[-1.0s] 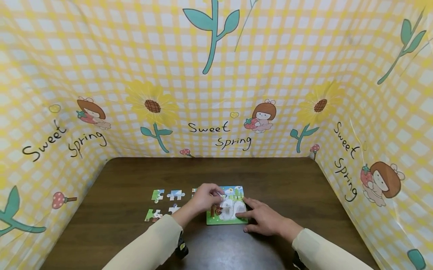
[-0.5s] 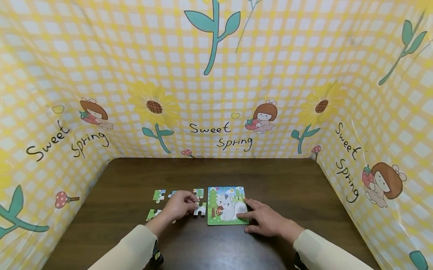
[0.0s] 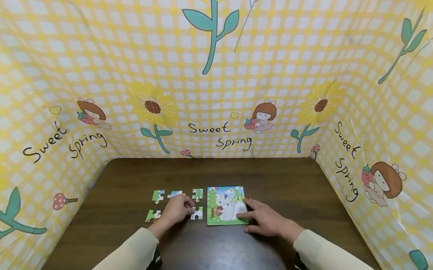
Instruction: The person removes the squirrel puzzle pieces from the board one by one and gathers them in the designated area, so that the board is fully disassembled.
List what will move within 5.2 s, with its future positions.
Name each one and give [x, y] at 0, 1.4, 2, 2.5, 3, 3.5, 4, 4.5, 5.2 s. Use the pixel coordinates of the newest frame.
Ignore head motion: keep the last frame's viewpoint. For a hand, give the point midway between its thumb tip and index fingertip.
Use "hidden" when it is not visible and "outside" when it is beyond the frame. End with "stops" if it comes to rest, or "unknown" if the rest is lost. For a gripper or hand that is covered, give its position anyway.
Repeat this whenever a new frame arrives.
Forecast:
green and brown corner jigsaw piece: [215, 216] [216, 218] [216, 217] [217, 216] [217, 214] [209, 215] [169, 225] [150, 233] [146, 235]
left hand: [188, 209] [210, 211] [210, 212] [211, 209] [212, 207] [201, 205] [166, 216] [146, 225] [142, 228]

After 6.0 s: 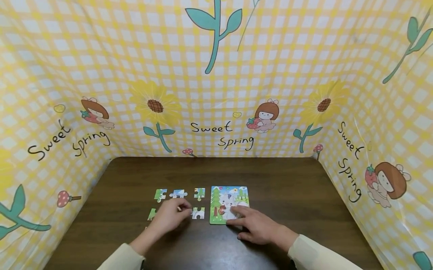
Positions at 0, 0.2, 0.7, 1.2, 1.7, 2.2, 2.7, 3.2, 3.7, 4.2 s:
white squirrel body jigsaw piece: [230, 215] [230, 215] [230, 215] [232, 214] [232, 215] [232, 214] [230, 213] [206, 216] [177, 226] [173, 232]
left hand: [185, 208] [205, 208] [222, 209] [222, 210] [221, 208] [222, 209] [221, 210] [198, 209] [168, 220] [164, 226]
right hand: [225, 227] [230, 224] [237, 224] stops

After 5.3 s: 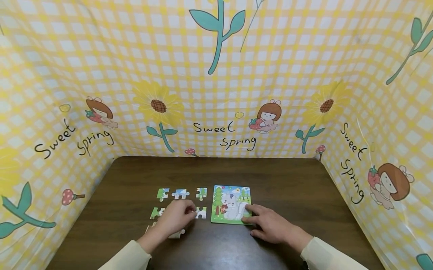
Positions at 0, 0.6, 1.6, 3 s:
green and white corner jigsaw piece: [244, 215] [244, 215] [245, 216] [222, 215]
left hand: [190, 211] [227, 211] [233, 211] [214, 207]
right hand: [239, 224] [243, 213] stops

